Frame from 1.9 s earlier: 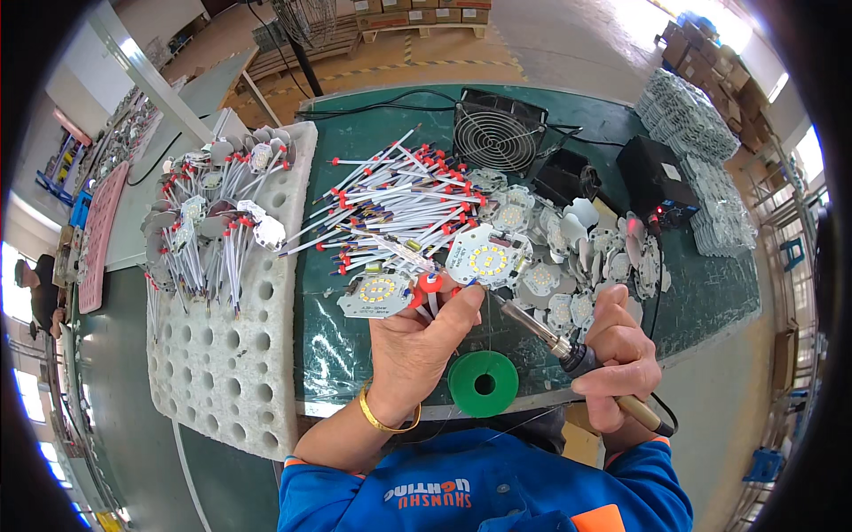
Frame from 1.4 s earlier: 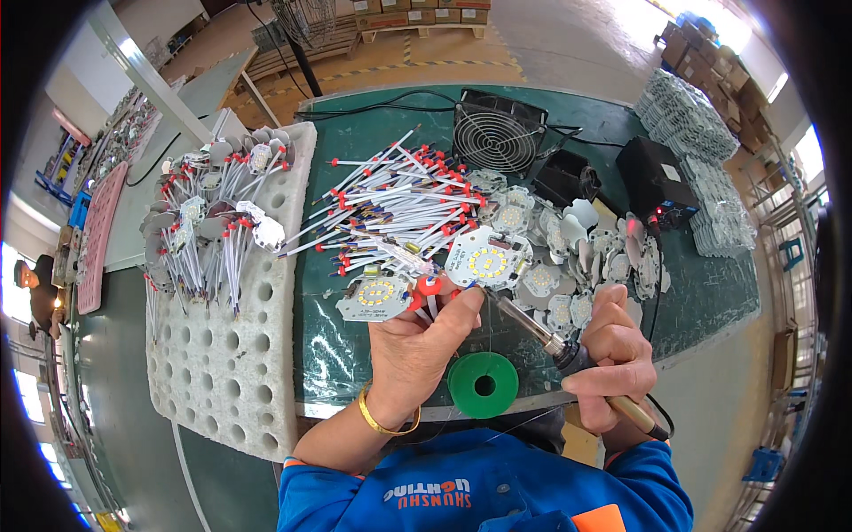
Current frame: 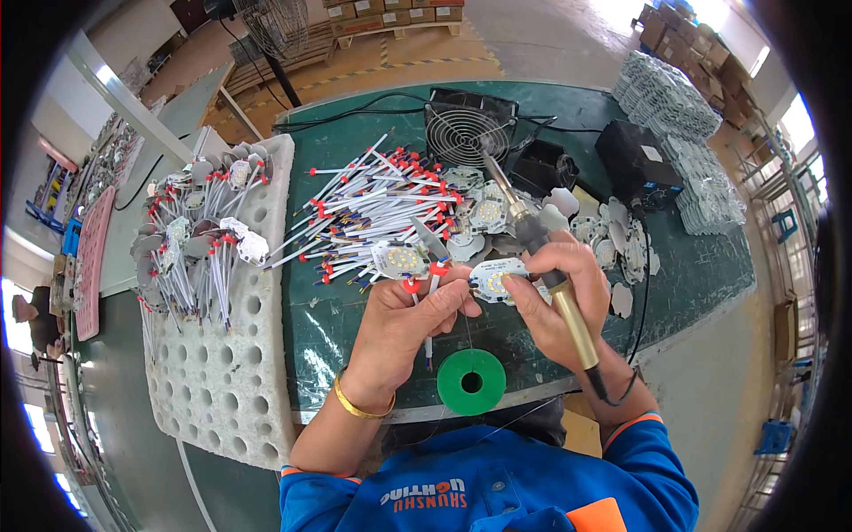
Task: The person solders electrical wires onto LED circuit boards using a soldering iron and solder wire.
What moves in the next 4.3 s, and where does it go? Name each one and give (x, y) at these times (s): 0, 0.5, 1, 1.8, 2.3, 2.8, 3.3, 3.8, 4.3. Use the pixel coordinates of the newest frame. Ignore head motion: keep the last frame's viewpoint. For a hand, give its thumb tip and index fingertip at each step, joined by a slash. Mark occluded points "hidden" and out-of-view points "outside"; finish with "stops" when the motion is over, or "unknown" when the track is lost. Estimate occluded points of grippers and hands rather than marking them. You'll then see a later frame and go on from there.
soldering iron: (538, 242) (543, 255) (545, 258) (564, 358) (555, 358) (571, 331) (537, 269) (522, 271) (528, 261)
bunch of wired LED boards with red caps: (421, 271) (423, 276) (420, 279) (406, 288) (407, 285) (410, 277) (428, 278) (440, 279) (442, 277)
white LED circuit board: (499, 281) (500, 282) (499, 283) (491, 294) (490, 289) (489, 294) (507, 307) (497, 312) (499, 297)
left hand: (458, 285)/(469, 271) (462, 289)/(473, 274) (461, 288)/(469, 272) (451, 303)/(454, 280) (448, 304)/(455, 281) (451, 293)/(459, 280) (471, 293)/(483, 294) (478, 298)/(478, 299) (476, 285)/(479, 295)
right hand: (508, 274)/(534, 261) (500, 288)/(536, 280) (504, 292)/(542, 283) (571, 376)/(564, 381) (562, 370)/(547, 379) (574, 351)/(575, 342) (521, 298)/(538, 292) (506, 299)/(528, 290) (514, 288)/(532, 273)

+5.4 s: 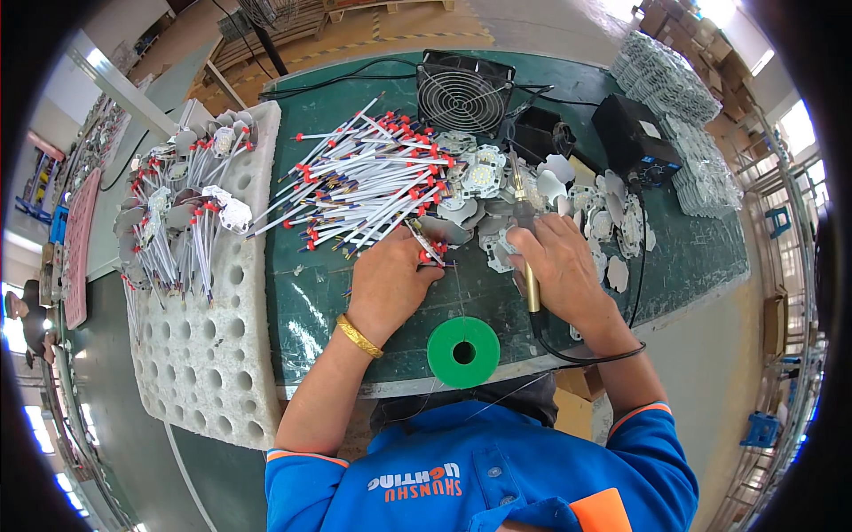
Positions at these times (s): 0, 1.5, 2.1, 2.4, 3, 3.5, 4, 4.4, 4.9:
soldering iron: (524, 226) (538, 240) (529, 196) (529, 202) (537, 189) (520, 205) (513, 204) (566, 209) (570, 340)
bunch of wired LED boards with red caps: (429, 246) (404, 219) (416, 230) (416, 229) (414, 225) (412, 237) (409, 236) (389, 241) (379, 258)
white LED circuit board: hidden (515, 268) (486, 216) (484, 221) (492, 214) (480, 228) (473, 228) (457, 222) (462, 235)
left hand: (432, 275)/(436, 244) (418, 222)/(435, 214) (437, 234)/(460, 238) (447, 242)/(460, 240) (454, 249)/(462, 236) (457, 258)/(454, 243) (455, 255)/(451, 250) (438, 255)/(433, 248) (439, 273)/(428, 259)
right hand: (520, 259)/(521, 238) (525, 270)/(530, 250) (491, 222)/(516, 200) (491, 228)/(515, 209) (503, 220)/(524, 199) (496, 238)/(509, 210) (494, 241)/(502, 216) (509, 261)/(536, 233) (566, 371)/(564, 365)

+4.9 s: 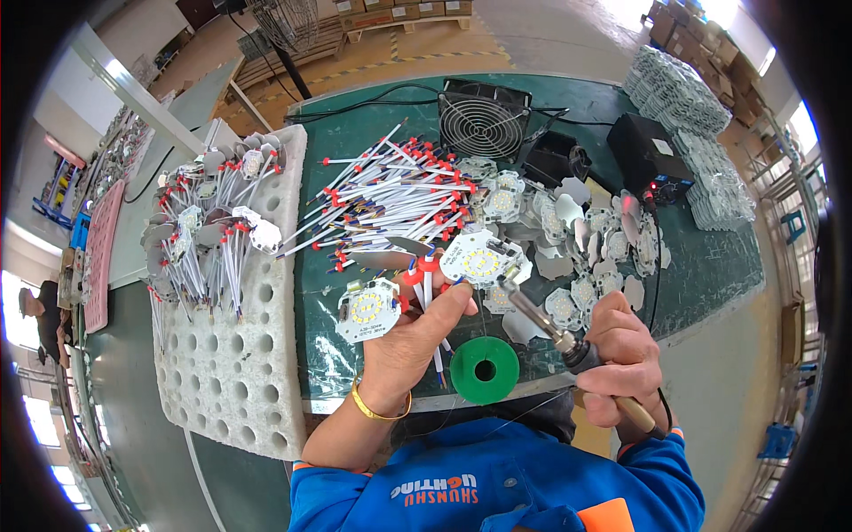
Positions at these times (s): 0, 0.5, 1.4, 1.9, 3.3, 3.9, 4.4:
soldering iron: (583, 358) (565, 357) (578, 310) (537, 240) (543, 274) (591, 369) (572, 358)
bunch of wired LED boards with red caps: (406, 282) (407, 284) (415, 264) (427, 256) (429, 269) (427, 289) (427, 286)
white LED circuit board: (483, 261) (486, 264) (481, 246) (500, 261) (505, 278) (505, 297) (506, 295)
left hand: (462, 296)/(451, 283) (462, 297)/(454, 283) (464, 275)/(459, 276) (468, 272)/(469, 251) (476, 282)/(473, 264) (472, 310)/(472, 286) (471, 307)/(472, 285)
right hand: (579, 386)/(577, 381) (567, 379)/(557, 382) (583, 329)/(578, 323) (516, 261)/(529, 247) (503, 298)/(527, 295) (586, 389)/(588, 390) (575, 370)/(567, 379)

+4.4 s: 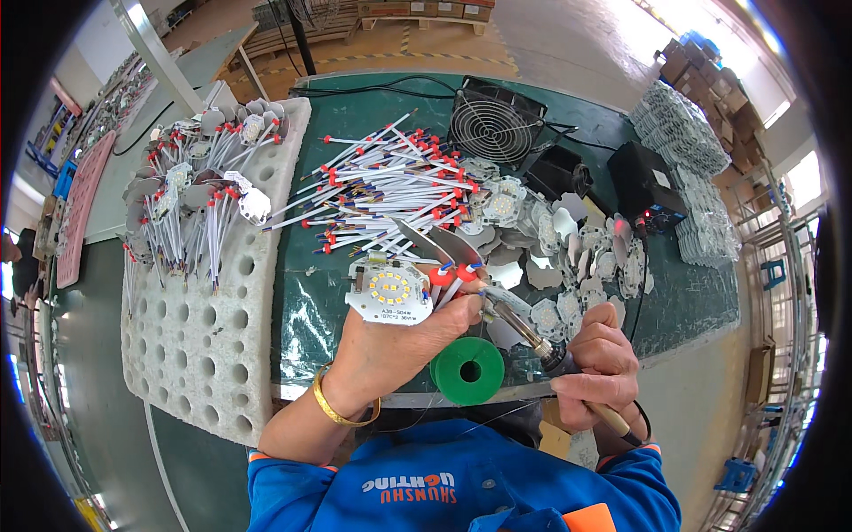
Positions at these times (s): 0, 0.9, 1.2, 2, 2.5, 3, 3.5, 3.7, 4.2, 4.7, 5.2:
soldering iron: (562, 366) (558, 272) (560, 265) (555, 256) (518, 313) (558, 286) (572, 242) (564, 236) (553, 243) (515, 270) (539, 241)
bunch of wired LED boards with red caps: (426, 278) (445, 258) (448, 263) (433, 257) (362, 225) (438, 239) (420, 234) (434, 247) (437, 249) (435, 249) (429, 259)
white LED circuit board: (505, 297) (510, 296) (516, 302) (477, 266) hidden hidden hidden hidden hidden hidden hidden
white LED circuit board: (510, 330) (510, 330) (510, 330) (510, 330) (510, 330) (528, 295) (534, 260) (523, 250) (509, 258) (488, 280) (505, 265)
left hand: (469, 304)/(471, 282) (484, 288)/(487, 276) (488, 291)/(485, 289) (429, 255)/(445, 256) (402, 239)/(406, 230) (445, 271)/(434, 255) (438, 240)/(454, 237) (458, 258)/(470, 258) (469, 265)/(474, 267) (468, 270)/(472, 268) (473, 278)/(472, 262)
right hand: (562, 379)/(557, 385) (526, 295)/(550, 285) (533, 288)/(559, 277) (536, 272)/(545, 261) (513, 349)/(514, 326) (525, 302)/(542, 295) (527, 269)/(556, 248) (519, 255)/(551, 238) (509, 260)/(534, 250) (507, 296)/(504, 275) (510, 266)/(528, 243)

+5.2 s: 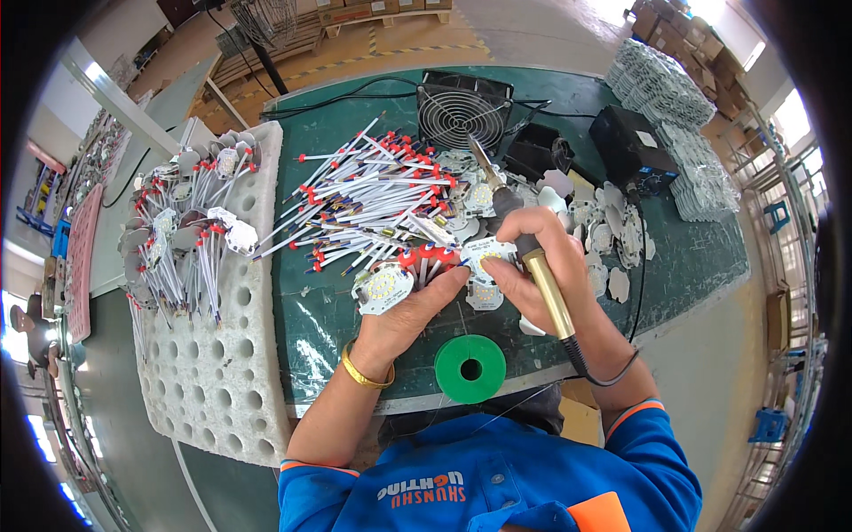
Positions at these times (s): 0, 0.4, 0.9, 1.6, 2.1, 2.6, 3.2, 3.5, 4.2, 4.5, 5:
soldering iron: (519, 229) (516, 226) (554, 227) (550, 380) (537, 375) (531, 368) (560, 333) (546, 221) (525, 254) (525, 261) (571, 307)
bunch of wired LED boards with red caps: (414, 263) (413, 264) (386, 269) (385, 302) (384, 303) (388, 295) (390, 276) (404, 274) (405, 266) (406, 266) (395, 290)
white LED circuit board: (487, 259) (484, 257) (463, 258) (466, 276) (463, 276) (465, 271) (458, 254) (487, 265) (484, 272) (483, 278) (475, 306)
left hand: (460, 275)/(458, 259) (462, 278)/(461, 267) (438, 281)/(430, 270) (443, 301)/(435, 295) (443, 298)/(435, 290) (445, 298)/(437, 289) (441, 280)/(436, 273) (461, 284)/(455, 276) (452, 283)/(459, 258) (455, 286)/(460, 263) (443, 306)/(450, 282)
right hand: (494, 259)/(507, 233) (491, 261)/(505, 229) (508, 271)/(529, 241) (543, 405)/(539, 404) (531, 394)/(520, 397) (531, 382)/(520, 381) (559, 350)/(550, 351) (511, 258)/(527, 232) (492, 276)/(520, 272) (489, 287)/(521, 283) (545, 357)/(562, 333)

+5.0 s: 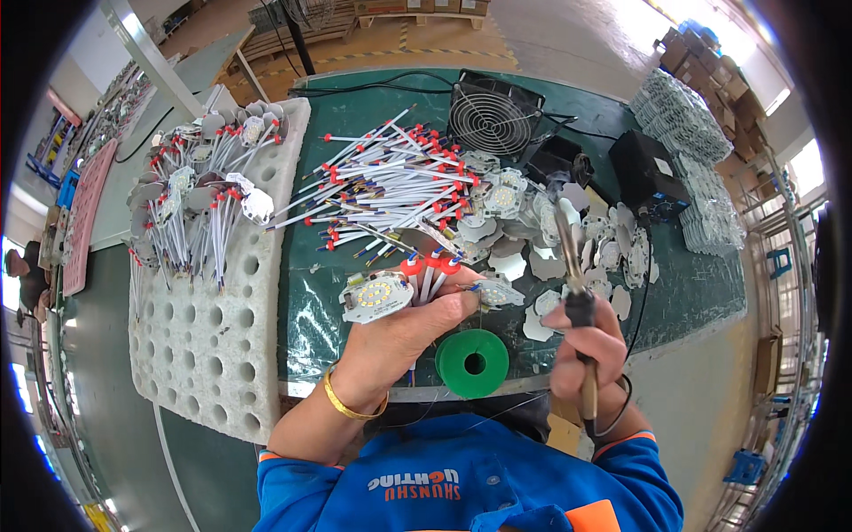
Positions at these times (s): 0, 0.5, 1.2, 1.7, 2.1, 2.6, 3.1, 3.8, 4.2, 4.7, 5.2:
soldering iron: (580, 311) (556, 363) (571, 337) (539, 272) (534, 268) (529, 257) (561, 231) (546, 242) (542, 242) (553, 241) (507, 273)
bunch of wired LED boards with red caps: (413, 274) (416, 282) (413, 266) (428, 259) (439, 264) (435, 257) (219, 283) (154, 275) (152, 277) stops
left hand: (459, 295)/(467, 273) (470, 308)/(476, 285) (462, 296)/(463, 274) (477, 288)/(484, 276) (475, 289)/(478, 290) (463, 260)/(469, 280) (237, 303)/(240, 287) (154, 281)/(154, 271) (136, 280)/(141, 285) (132, 280)/(125, 277) (119, 289)/(101, 272)
right hand: (551, 357)/(569, 336) (554, 381)/(558, 381) (565, 359)/(570, 355) (519, 292)/(538, 283) (515, 297)/(535, 282) (514, 266)/(529, 253) (551, 248)/(557, 232) (537, 250)/(541, 234) (532, 253)/(537, 237) (534, 255)/(542, 238) (500, 302)/(501, 279)

